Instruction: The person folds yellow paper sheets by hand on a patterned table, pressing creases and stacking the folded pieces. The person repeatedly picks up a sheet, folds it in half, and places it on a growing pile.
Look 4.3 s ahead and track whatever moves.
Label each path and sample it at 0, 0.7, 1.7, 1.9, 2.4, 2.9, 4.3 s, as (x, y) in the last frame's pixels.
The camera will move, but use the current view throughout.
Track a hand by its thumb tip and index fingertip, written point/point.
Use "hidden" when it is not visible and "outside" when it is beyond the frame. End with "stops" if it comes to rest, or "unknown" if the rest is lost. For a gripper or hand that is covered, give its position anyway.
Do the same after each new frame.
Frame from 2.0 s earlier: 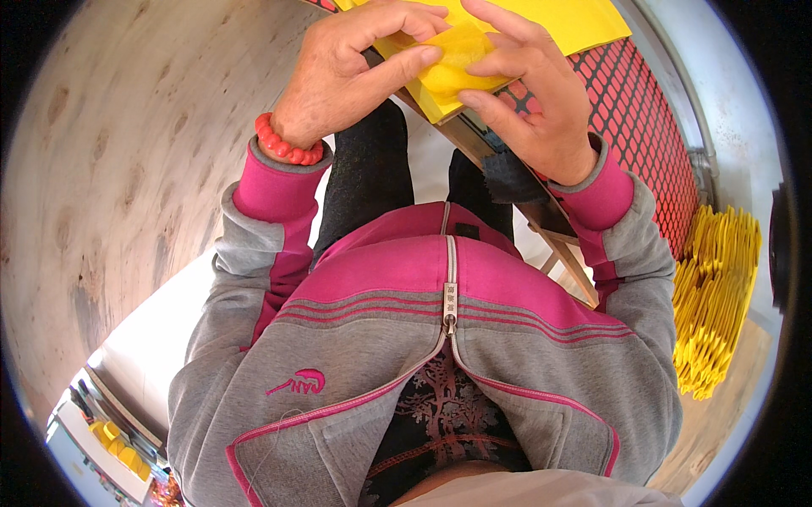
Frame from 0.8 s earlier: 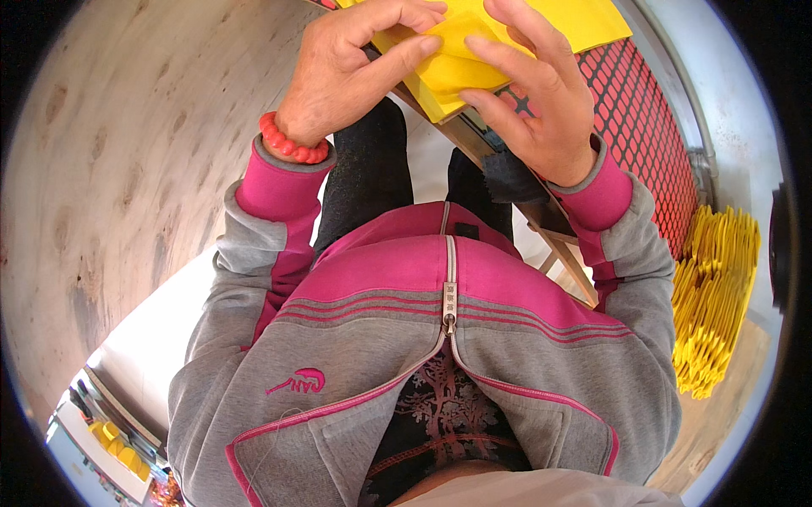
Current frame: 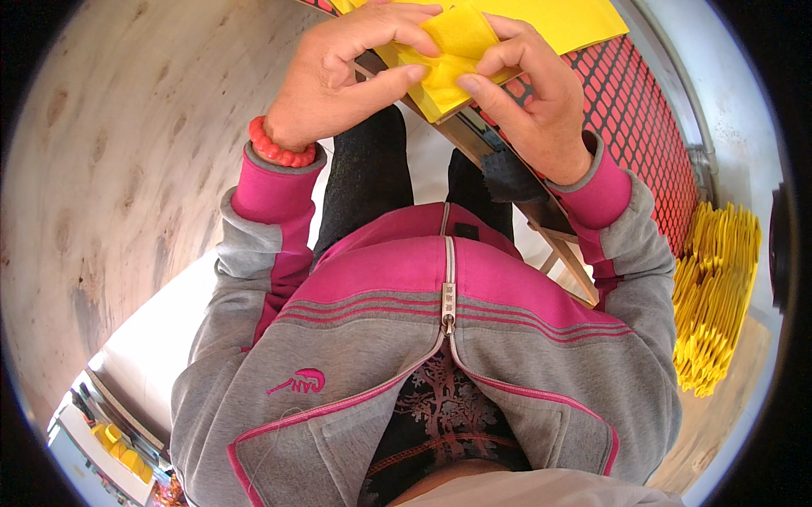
yellow paper sheets: (457, 41) (441, 75) (480, 29) (467, 31) (462, 32) (451, 28) (450, 31)
left hand: (414, 64)/(421, 61) (406, 26)/(392, 18) (402, 33)/(428, 35) (399, 35)/(426, 39) (402, 55)/(415, 47) (410, 32)/(404, 28) (385, 53)/(399, 42)
right hand: (469, 83)/(481, 69) (502, 237)/(507, 228) (519, 134)/(522, 113) (482, 97)/(474, 75) (474, 88)/(486, 74) stops

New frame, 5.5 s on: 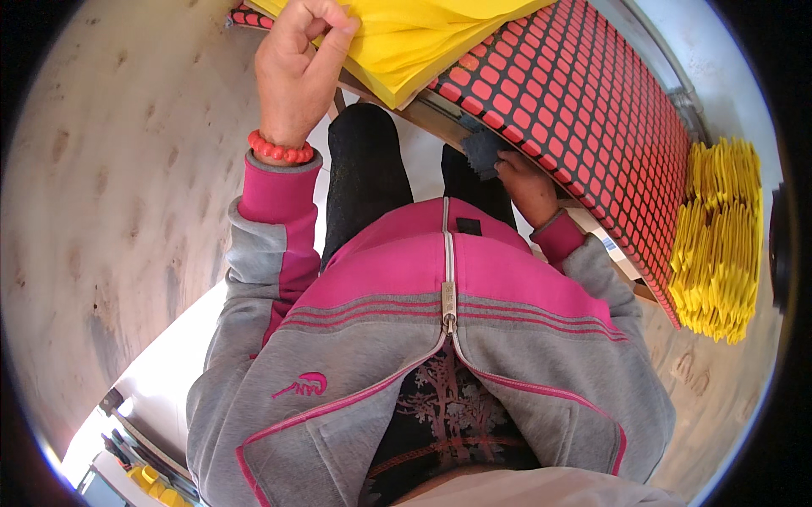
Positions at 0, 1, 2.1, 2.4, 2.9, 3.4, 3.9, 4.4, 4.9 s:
yellow paper sheets: (412, 20) (393, 15) (394, 17) (394, 18) (394, 18) (394, 19) (394, 20) (411, 27) (417, 7)
left hand: (341, 28)/(337, 23) (351, 38)/(375, 37) (351, 45)/(354, 35) (353, 54)/(355, 32) (359, 42)/(357, 32) (351, 41)/(351, 33) (351, 40)/(352, 31) (357, 33)/(353, 36) (357, 28)/(354, 27)
right hand: (504, 174)/(501, 164) (423, 58)/(425, 39) (420, 55)/(430, 37) (420, 49)/(432, 30) (420, 67)/(430, 50) (418, 50)/(426, 36) (410, 54)/(422, 39) (473, 191)/(471, 170) (499, 167)/(500, 162)

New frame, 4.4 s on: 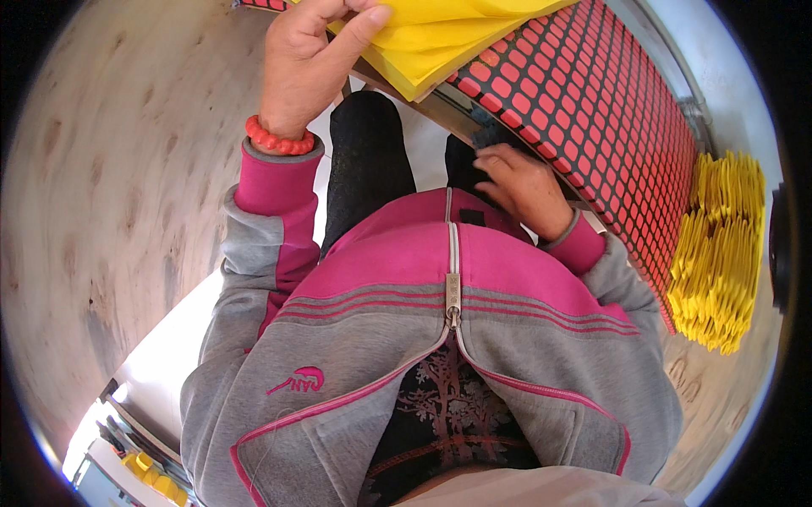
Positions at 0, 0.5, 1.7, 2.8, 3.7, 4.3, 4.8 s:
yellow paper sheets: (434, 18) outside (411, 3) (415, 6) (410, 10) (405, 9) (427, 22)
left hand: (376, 20)/(371, 23) (377, 15)/(373, 14) (363, 14)/(365, 6) (378, 24)/(377, 20) (368, 21)/(372, 17) (371, 37)/(368, 19) (375, 19)/(367, 16)
right hand: (483, 189)/(482, 167) (508, 164)/(509, 159) (441, 43)/(457, 27) (439, 52)/(450, 28) (433, 36)/(447, 22) (431, 34)/(445, 19) (468, 209)/(464, 191)

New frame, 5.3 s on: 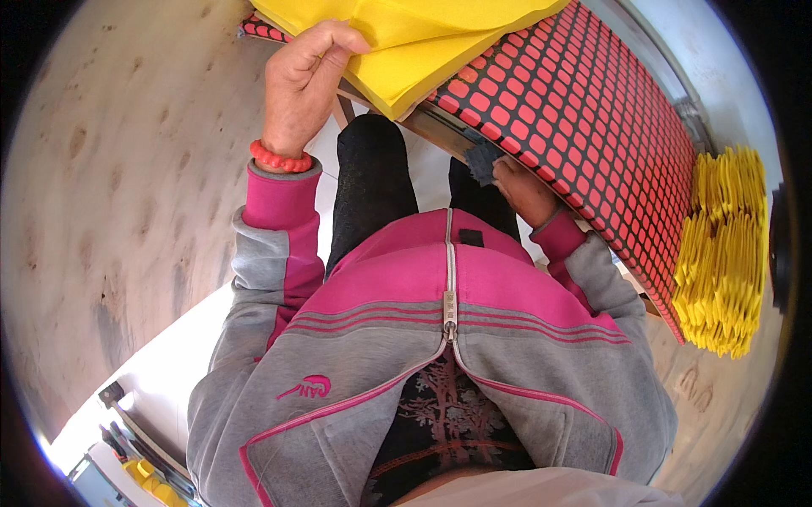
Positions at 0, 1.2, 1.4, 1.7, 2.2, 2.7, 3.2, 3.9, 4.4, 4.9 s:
yellow paper sheets: (412, 22) (395, 29) (393, 29) (393, 33) (388, 37) (395, 37) (381, 39) (386, 42) (399, 42) (416, 23)
left hand: (352, 42)/(362, 45) (345, 66)/(366, 57) (346, 74)/(361, 61) (357, 57)/(357, 50) (345, 69)/(353, 51) (358, 64)/(355, 55) (362, 59)/(358, 53) (356, 56)/(355, 53) (372, 56)/(365, 55) (350, 38)/(334, 39)
right hand: (502, 177)/(502, 171) (416, 82)/(412, 68) (418, 80)/(417, 67) (416, 68)/(418, 52) (411, 77)/(418, 64) (411, 68)/(418, 45) (413, 95)/(409, 83) (403, 75)/(408, 59) (426, 66)/(433, 48) (499, 189)/(493, 176)

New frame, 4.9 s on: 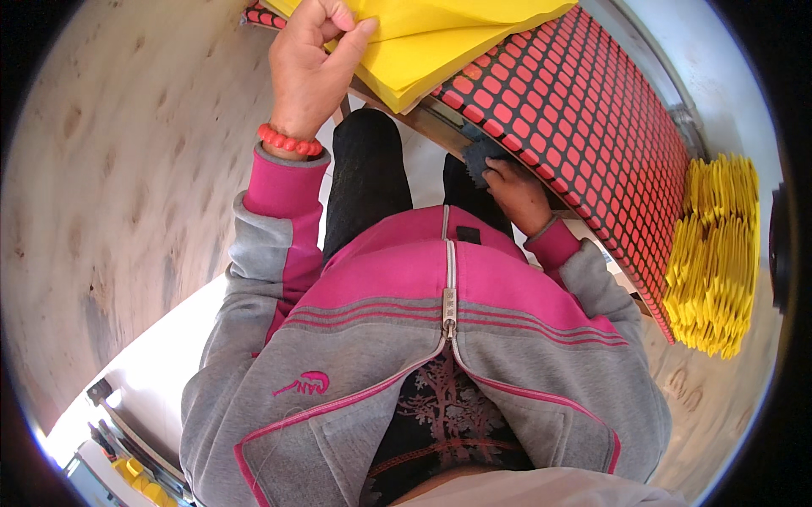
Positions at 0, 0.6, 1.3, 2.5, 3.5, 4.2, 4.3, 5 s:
yellow paper sheets: (425, 18) (430, 14) (403, 23) (402, 33) stops
left hand: (358, 29)/(342, 29) (367, 43)/(384, 42) (355, 57)/(374, 49) (371, 59)/(368, 44) (371, 53)/(367, 42) (354, 64)/(365, 49) (350, 68)/(367, 49) (364, 67)/(378, 46)
right hand: (495, 187)/(489, 173) (476, 205)/(479, 194) (417, 74)/(421, 60) (420, 68)/(437, 50) (420, 69)/(437, 51) (419, 70)/(432, 57) stops

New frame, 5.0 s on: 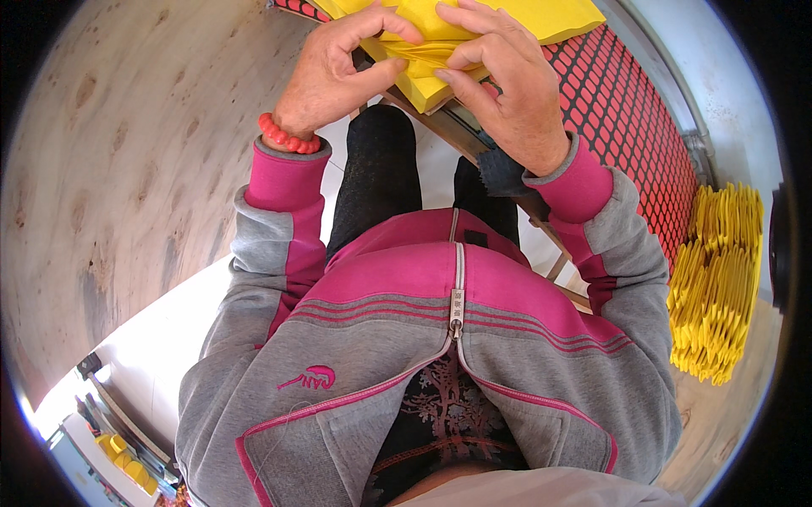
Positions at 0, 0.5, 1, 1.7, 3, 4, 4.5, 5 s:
yellow paper sheets: (434, 33) (434, 32) (434, 26) (445, 51) (456, 31) (431, 30) stops
left hand: (392, 63)/(409, 44) (398, 61)/(410, 43) (405, 38)/(402, 28) (399, 50)/(417, 49) (396, 42)/(416, 40) (400, 54)/(401, 49) (400, 38)/(397, 41) (391, 45)/(395, 39)
right hand: (449, 72)/(467, 62) (450, 74)/(467, 62) (451, 75)/(459, 61) (469, 86)/(482, 63) (504, 110)/(520, 98) (448, 71)/(462, 52) (454, 67)/(463, 52) (454, 66)/(467, 53)

